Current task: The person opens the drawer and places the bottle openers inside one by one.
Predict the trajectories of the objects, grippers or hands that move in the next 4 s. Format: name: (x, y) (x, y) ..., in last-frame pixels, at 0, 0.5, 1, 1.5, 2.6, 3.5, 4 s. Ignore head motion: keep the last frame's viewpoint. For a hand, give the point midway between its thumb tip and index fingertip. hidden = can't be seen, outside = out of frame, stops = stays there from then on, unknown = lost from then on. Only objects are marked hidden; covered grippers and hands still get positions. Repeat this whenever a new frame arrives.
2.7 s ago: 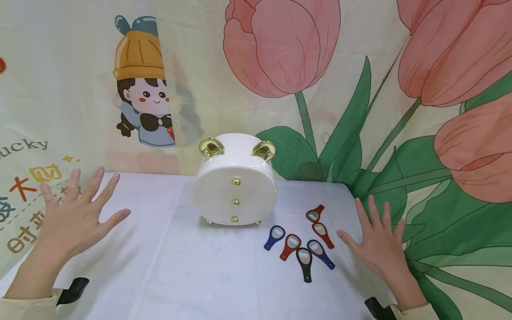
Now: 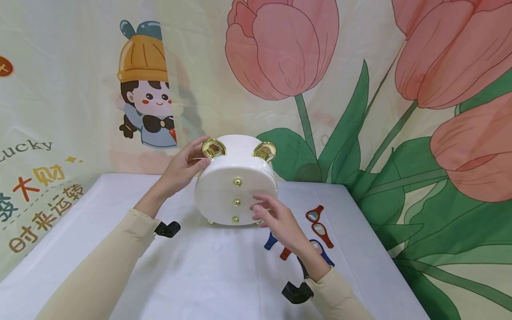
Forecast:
white drawer with gold knob: (238, 180) (238, 180) (238, 180) (238, 180) (237, 180) (238, 185) (238, 190)
right hand: (251, 203) (247, 202) (242, 197) (234, 190) (233, 184) (235, 193) (233, 204)

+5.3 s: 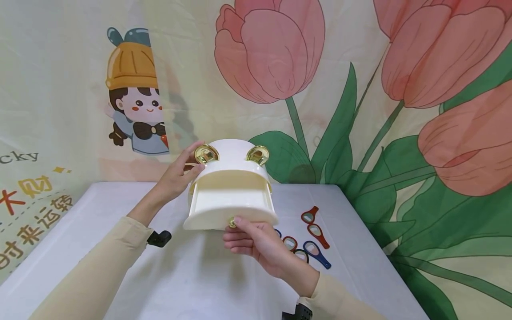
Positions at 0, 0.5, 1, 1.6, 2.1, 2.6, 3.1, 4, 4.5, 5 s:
right hand: (227, 227) (227, 231) (226, 230) (238, 237) (288, 225) (312, 235) (319, 243) (316, 253) stops

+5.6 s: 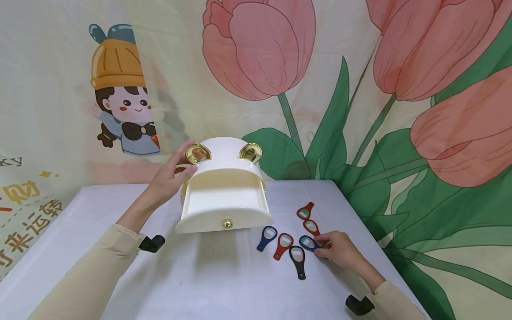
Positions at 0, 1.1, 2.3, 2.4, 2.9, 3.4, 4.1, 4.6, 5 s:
blue bottle opener: (312, 245) (310, 237) (302, 206) (301, 205) (287, 194) (262, 186) (236, 184) (225, 185) (219, 188)
right hand: (313, 249) (312, 242) (304, 210) (303, 209) (290, 198) (265, 188) (238, 187) (227, 189) (221, 191)

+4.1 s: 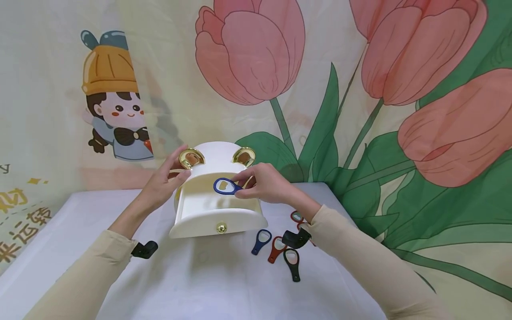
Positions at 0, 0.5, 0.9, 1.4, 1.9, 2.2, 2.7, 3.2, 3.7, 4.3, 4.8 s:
blue bottle opener: (230, 188) (218, 189) (213, 192) (206, 198) (205, 203) (203, 206) stops
right hand: (232, 190) (221, 192) (215, 194) (208, 200) (206, 205) (205, 207) (201, 208) (201, 207) (229, 191) (274, 201) (272, 224)

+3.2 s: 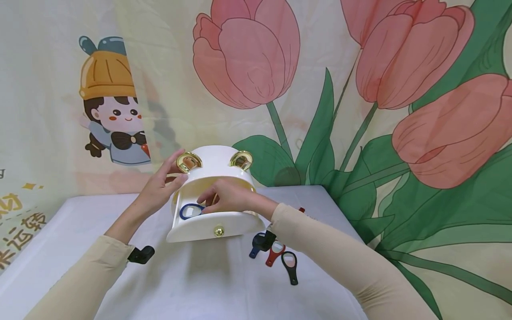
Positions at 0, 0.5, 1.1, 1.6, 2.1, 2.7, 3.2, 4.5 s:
blue bottle opener: (258, 244) (258, 244) (258, 244) (258, 244) (258, 244) (257, 246) (261, 243) (268, 237)
right hand: (198, 210) (226, 193) (271, 203) (269, 227) (258, 244) (249, 250) (254, 250) (270, 242)

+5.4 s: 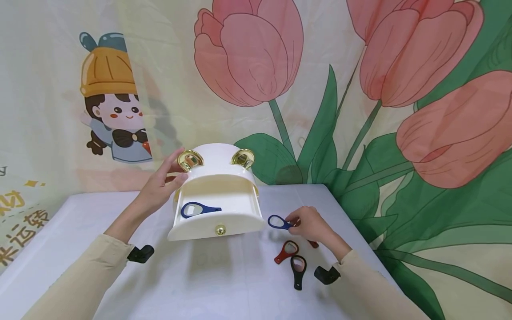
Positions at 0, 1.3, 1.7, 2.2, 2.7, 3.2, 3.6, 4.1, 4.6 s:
blue bottle opener: (281, 223) (277, 188) (272, 185) (266, 184) (259, 185) (249, 189) (241, 191) (233, 197) (229, 201)
right hand: (286, 228) (286, 193) (279, 190) (273, 189) (266, 190) (256, 193) (248, 195) (240, 200) (234, 204)

